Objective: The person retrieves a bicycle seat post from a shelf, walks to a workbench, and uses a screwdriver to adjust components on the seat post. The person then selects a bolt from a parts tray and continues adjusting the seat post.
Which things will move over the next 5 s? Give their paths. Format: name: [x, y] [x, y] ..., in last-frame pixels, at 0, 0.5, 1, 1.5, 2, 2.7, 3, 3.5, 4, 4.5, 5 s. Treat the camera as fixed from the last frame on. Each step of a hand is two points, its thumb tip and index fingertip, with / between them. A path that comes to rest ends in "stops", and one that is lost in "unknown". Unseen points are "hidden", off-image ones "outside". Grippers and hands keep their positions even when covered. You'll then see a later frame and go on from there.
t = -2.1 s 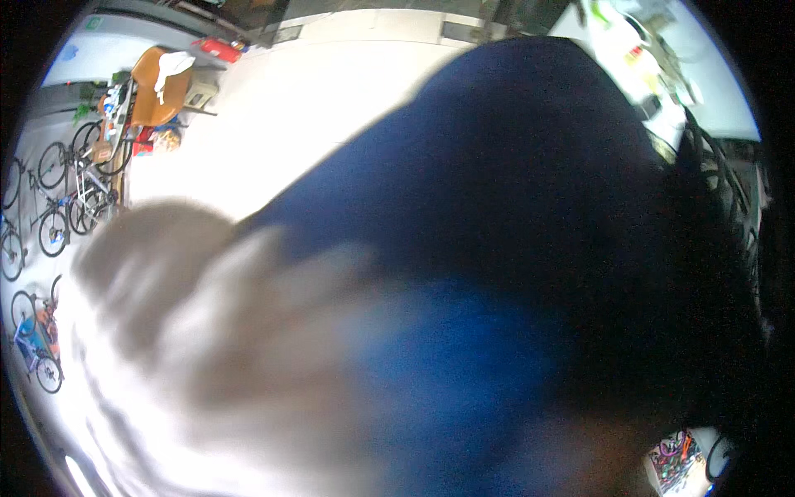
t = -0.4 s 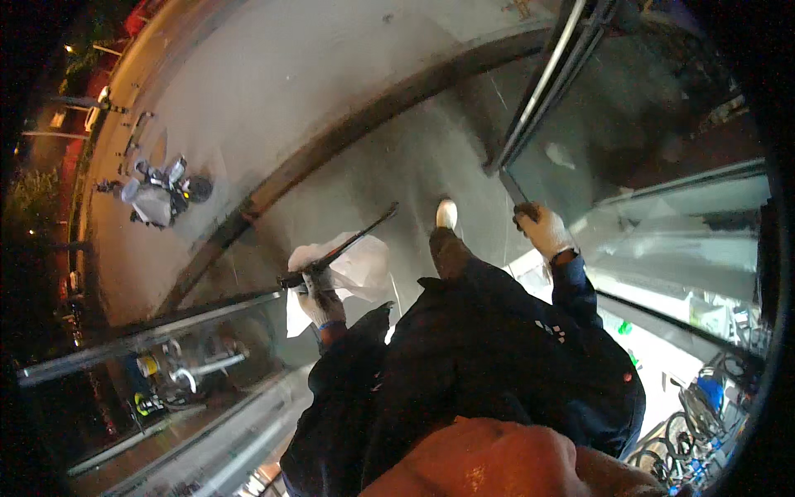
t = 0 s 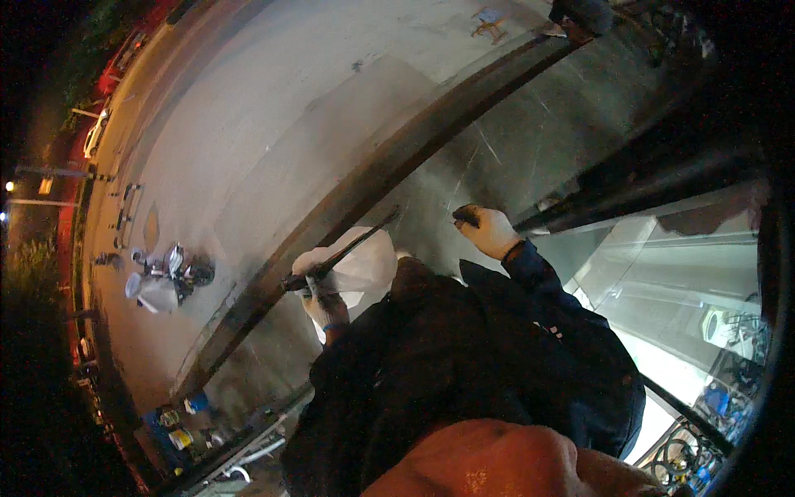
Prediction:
black bicycle kickstand with red label: [335, 257] [376, 93] [445, 30] [496, 6] outside outside [637, 4] [635, 12] [616, 0] outside outside
white plastic bag: [352, 268] [372, 110] [451, 40] [500, 16] outside outside outside [636, 14] [619, 5] outside outside
left hand: [310, 277]/[306, 270] [351, 93]/[350, 93] [424, 22]/[420, 24] [488, 0]/[484, 4] outside outside outside [624, 1]/[620, 1] outside outside outside
right hand: [461, 223]/[460, 213] [514, 132]/[519, 136] [579, 120]/[584, 131] [612, 87]/[616, 92] [640, 109]/[642, 114] [667, 95]/[668, 97] [670, 97]/[670, 99] [672, 85]/[671, 87] [654, 37]/[653, 40] [641, 27]/[641, 28] [624, 11]/[624, 12]

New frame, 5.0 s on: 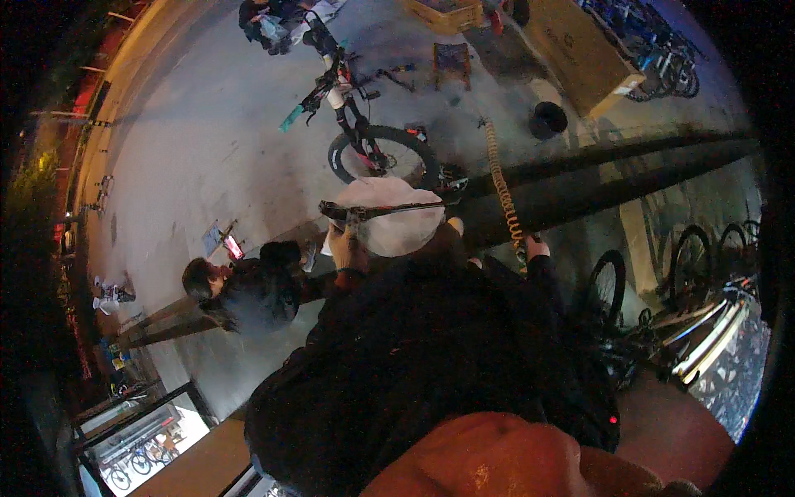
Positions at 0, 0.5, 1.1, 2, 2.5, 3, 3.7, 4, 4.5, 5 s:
black bicycle kickstand with red label: [376, 211] [433, 145] [428, 104] [394, 66] [404, 85] [425, 115] [415, 106] [413, 100] stops
white plastic bag: [388, 216] [437, 143] [432, 82] [375, 47] [381, 81] [409, 105] [437, 104] [438, 114] [435, 118] [433, 144]
left hand: [351, 216]/[348, 212] [407, 149]/[403, 148] [409, 112]/[407, 116] [388, 69]/[385, 74] [401, 94]/[400, 99] [417, 122]/[418, 125] [416, 132]/[414, 134] [411, 151]/[406, 154] [402, 155]/[396, 161] [438, 214]/[434, 220]
right hand: [521, 242]/[529, 238] [556, 213]/[563, 215] [549, 134]/[557, 137] [451, 30]/[457, 30] [399, 59]/[400, 60] [423, 96]/[417, 97] [431, 96]/[424, 95] [429, 94]/[422, 91] stops

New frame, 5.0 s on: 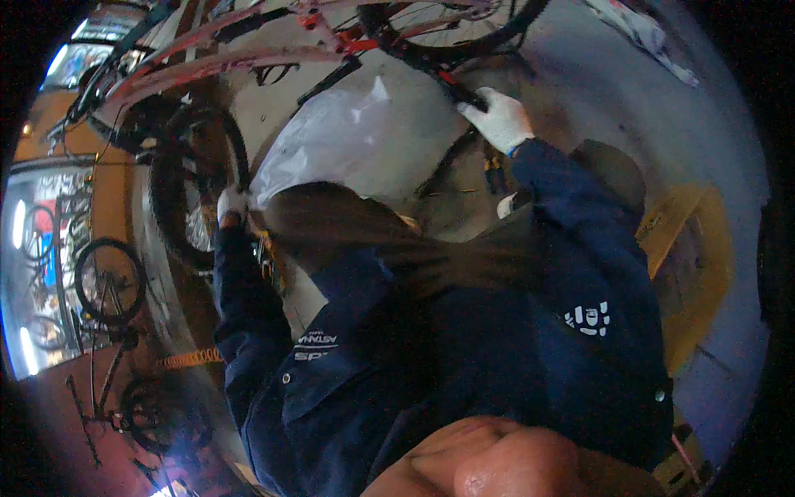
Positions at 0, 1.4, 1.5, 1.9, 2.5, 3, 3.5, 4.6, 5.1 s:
black bicycle kickstand with red label: [441, 78] [425, 82] [424, 84] [391, 96] [362, 122] [373, 134] [413, 147] [412, 159] [421, 177]
white plastic bag: [333, 147] [274, 294] stops
silver L-shaped hex key: [455, 191] [455, 191] [455, 191] [455, 191] [448, 203] [447, 133] [394, 42] [412, 81] [407, 44]
left hand: [249, 188]/[246, 185] [266, 256]/[265, 248] [254, 212]/[256, 199] [320, 40]/[332, 40] [324, 72]/[336, 84] [353, 85]/[349, 83] [405, 92]/[400, 83] [427, 115]/[416, 96] [439, 120]/[426, 106]
right hand: [461, 105]/[475, 92] [451, 114]/[464, 100] [445, 117]/[458, 102] [425, 114]/[424, 106] [465, 202]/[468, 202] [460, 147]/[463, 140] [426, 72]/[424, 70] [451, 75]/[439, 77] [425, 69]/[430, 70]

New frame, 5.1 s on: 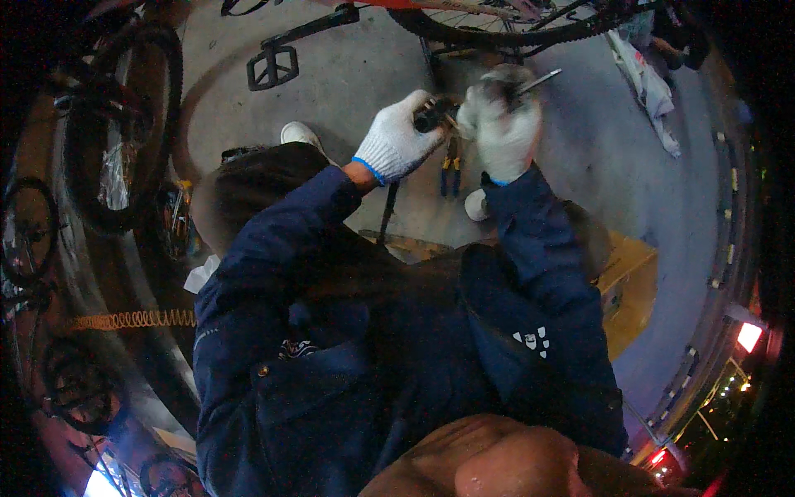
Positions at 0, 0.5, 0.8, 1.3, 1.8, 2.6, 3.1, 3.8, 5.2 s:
black bicycle kickstand with red label: [395, 184] [384, 178] [390, 166] [373, 147] [364, 134] [357, 133] [362, 161] [341, 152] [354, 185]
silver L-shaped hex key: [515, 92] [395, 135] [402, 143] [418, 94] [430, 99] [424, 111] [405, 144] [393, 139] [418, 169]
left hand: [439, 128]/[429, 103] [407, 103]/[392, 90] [413, 107]/[404, 89] [393, 86]/[388, 75] [392, 102]/[387, 71] [329, 64]/[335, 58] [345, 68]/[355, 79] [361, 91]/[356, 84] [404, 163]/[388, 131]
right hand: [469, 84]/[472, 84] [389, 144]/[388, 130] [414, 135]/[402, 126] [447, 135]/[435, 136] [452, 130]/[450, 147] [446, 143]/[426, 184] [415, 185]/[411, 170] [416, 180]/[405, 175] [423, 193]/[425, 183]

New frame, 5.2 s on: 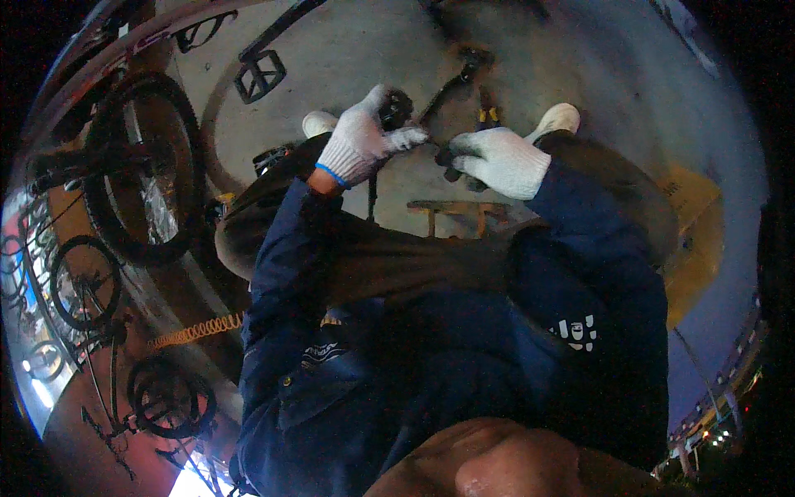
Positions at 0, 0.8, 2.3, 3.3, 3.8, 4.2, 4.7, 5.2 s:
black bicycle kickstand with red label: [376, 171] [379, 170] [386, 164] [381, 156] [371, 150] [356, 149] [364, 151] [357, 153]
silver L-shaped hex key: [434, 144] [436, 134] [438, 130] [428, 99] [420, 104] [426, 105] [430, 104] [430, 112]
left hand: [423, 136]/[398, 104] [426, 136]/[395, 101] [430, 149]/[411, 106] [404, 101]/[382, 83] [390, 97]/[379, 82] [393, 101]/[376, 84] [382, 92]/[372, 79] [387, 100]/[373, 85]
right hand: [452, 165]/[455, 151] [455, 159]/[458, 135] [461, 153]/[460, 147] [461, 120]/[456, 108] [451, 156]/[436, 143] [470, 145]/[463, 120] [463, 137]/[462, 111] [459, 146]/[460, 126]

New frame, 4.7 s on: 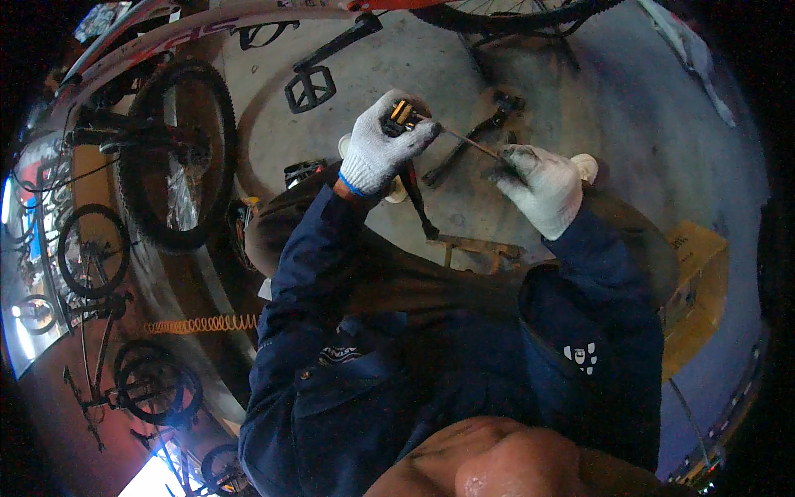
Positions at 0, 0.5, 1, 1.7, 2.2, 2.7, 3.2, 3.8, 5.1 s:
black bicycle kickstand with red label: [409, 178] [400, 179] [401, 180] [406, 178] [406, 188] [407, 192] [408, 193] [420, 181] [429, 167]
silver L-shaped hex key: [472, 144] [469, 151] [455, 160] [458, 155] [472, 173] [473, 178] [467, 166] [472, 153] [525, 113]
left hand: [433, 127]/[425, 113] [435, 134]/[423, 118] [432, 132]/[425, 116] [432, 130]/[428, 114] [456, 161]/[440, 135] [456, 172]/[447, 140] [455, 171]/[447, 138] [454, 159]/[439, 118] [428, 109]/[442, 101]
right hand: [497, 178]/[499, 155] [491, 186]/[493, 167] [484, 206]/[471, 185] [486, 191]/[482, 178] [487, 199]/[496, 180] [484, 202]/[482, 193] [481, 197]/[482, 184] [484, 181]/[493, 160] [521, 112]/[510, 111]

